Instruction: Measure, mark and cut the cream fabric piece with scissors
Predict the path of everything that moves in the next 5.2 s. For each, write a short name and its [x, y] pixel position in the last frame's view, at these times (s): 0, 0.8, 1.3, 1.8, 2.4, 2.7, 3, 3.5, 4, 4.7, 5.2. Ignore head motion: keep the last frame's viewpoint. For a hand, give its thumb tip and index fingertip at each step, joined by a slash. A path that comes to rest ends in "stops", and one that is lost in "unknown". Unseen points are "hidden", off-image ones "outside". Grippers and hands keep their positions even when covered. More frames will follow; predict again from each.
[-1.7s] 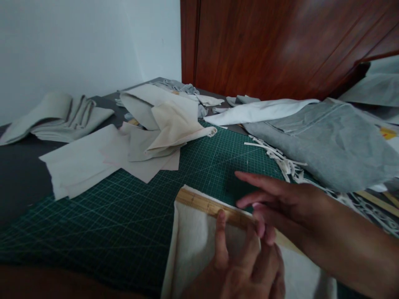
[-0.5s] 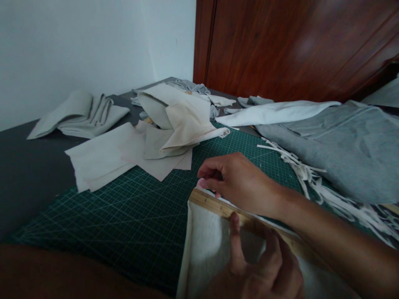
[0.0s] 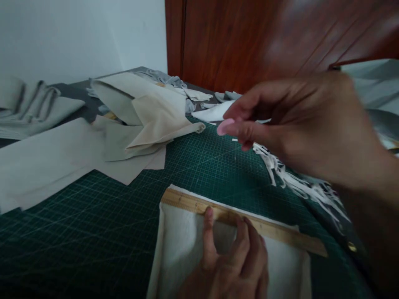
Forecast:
pink tailor's chalk: [224, 127] [224, 170] [179, 185] [173, 186] [235, 151] [305, 181] [317, 183] [313, 202] [309, 219] [310, 218] [310, 181]
wooden ruler: [240, 221] [235, 218] [222, 218] [196, 207] [238, 221] [235, 217] [230, 214] [230, 213] [230, 214] [234, 213] [234, 216]
left hand: [258, 267]/[260, 241] [260, 272]/[262, 242] [258, 261]/[258, 240] [261, 265]/[260, 240] [255, 264]/[258, 237] [255, 267]/[256, 239] [258, 274]/[257, 239] [259, 276]/[257, 240] [259, 277]/[258, 241] [261, 276]/[257, 239] [253, 265]/[255, 238]
right hand: [220, 134]/[223, 135] [225, 172]/[223, 173] [182, 184]/[180, 192] [176, 185]/[175, 192] [229, 156]/[238, 156] [297, 183]/[305, 181] [313, 184]/[323, 184] [304, 217]/[307, 226] [297, 227]/[299, 233] [298, 228]/[305, 233] [295, 182]/[295, 182]

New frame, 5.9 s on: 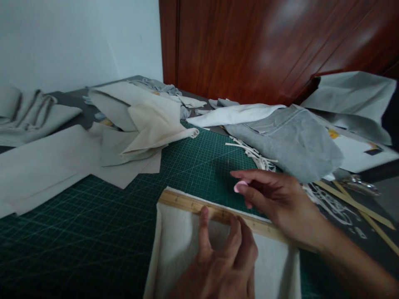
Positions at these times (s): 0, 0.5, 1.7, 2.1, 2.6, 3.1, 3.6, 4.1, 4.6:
pink tailor's chalk: [240, 186] [173, 184] [170, 188] [168, 187] [175, 178] [167, 189] [171, 191] [184, 195] [198, 199]
wooden ruler: [229, 218] [219, 216] [215, 219] [215, 219] [219, 217] [192, 211] [192, 209] [198, 210] [217, 215]
left hand: [252, 263]/[249, 239] [252, 258]/[251, 235] [252, 264]/[253, 237] [255, 264]/[255, 236] [253, 263]/[250, 237] [254, 263]/[255, 237] [254, 257]/[252, 237] [256, 259]/[252, 239] [252, 254]/[251, 236]
right hand: [237, 185]/[231, 180] [173, 186]/[170, 190] [170, 186]/[170, 190] [169, 187]/[169, 191] [179, 179]/[174, 185] [173, 188]/[169, 196] [175, 190]/[173, 200] [193, 193]/[184, 204] [207, 199]/[198, 211]

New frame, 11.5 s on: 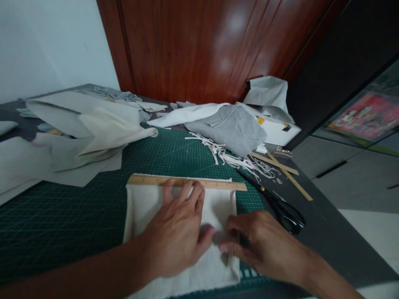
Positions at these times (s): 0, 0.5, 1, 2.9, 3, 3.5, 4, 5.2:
wooden ruler: [188, 183] [197, 176] [198, 176] [223, 214] [214, 244] [206, 274] [205, 254] [208, 215]
cream fabric piece: [184, 231] [184, 231] [184, 231] [209, 228] [204, 227] [205, 237] [211, 237] [196, 247]
left hand: [216, 224]/[207, 192] [210, 209]/[207, 188] [204, 202]/[204, 185] unknown
right hand: [219, 250]/[233, 250] [254, 236]/[246, 236] [247, 236]/[261, 242] [218, 210]/[225, 219] [209, 243]/[218, 251] [198, 278]/[204, 297] [198, 292]/[204, 296] [229, 234]/[213, 217]

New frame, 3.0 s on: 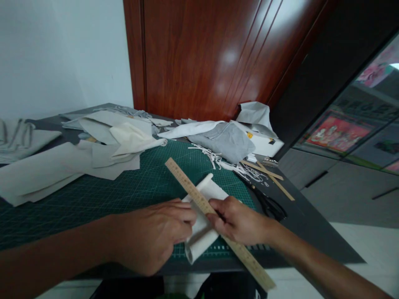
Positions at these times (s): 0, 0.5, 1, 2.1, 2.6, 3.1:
wooden ruler: [213, 217] [207, 233] [206, 221] [208, 207] [210, 196] [211, 193]
cream fabric piece: [204, 218] [205, 229] [210, 230] [197, 243] stops
left hand: [172, 244]/[176, 252] [181, 207]/[187, 209] [205, 223]/[210, 214] [190, 228]/[210, 213] [208, 222]/[216, 215] [202, 209]/[209, 197]
right hand: [210, 216]/[216, 222] [202, 234]/[206, 247] [202, 242]/[206, 246] [225, 220]/[212, 208] [219, 208]/[210, 188] [222, 211]/[211, 182]

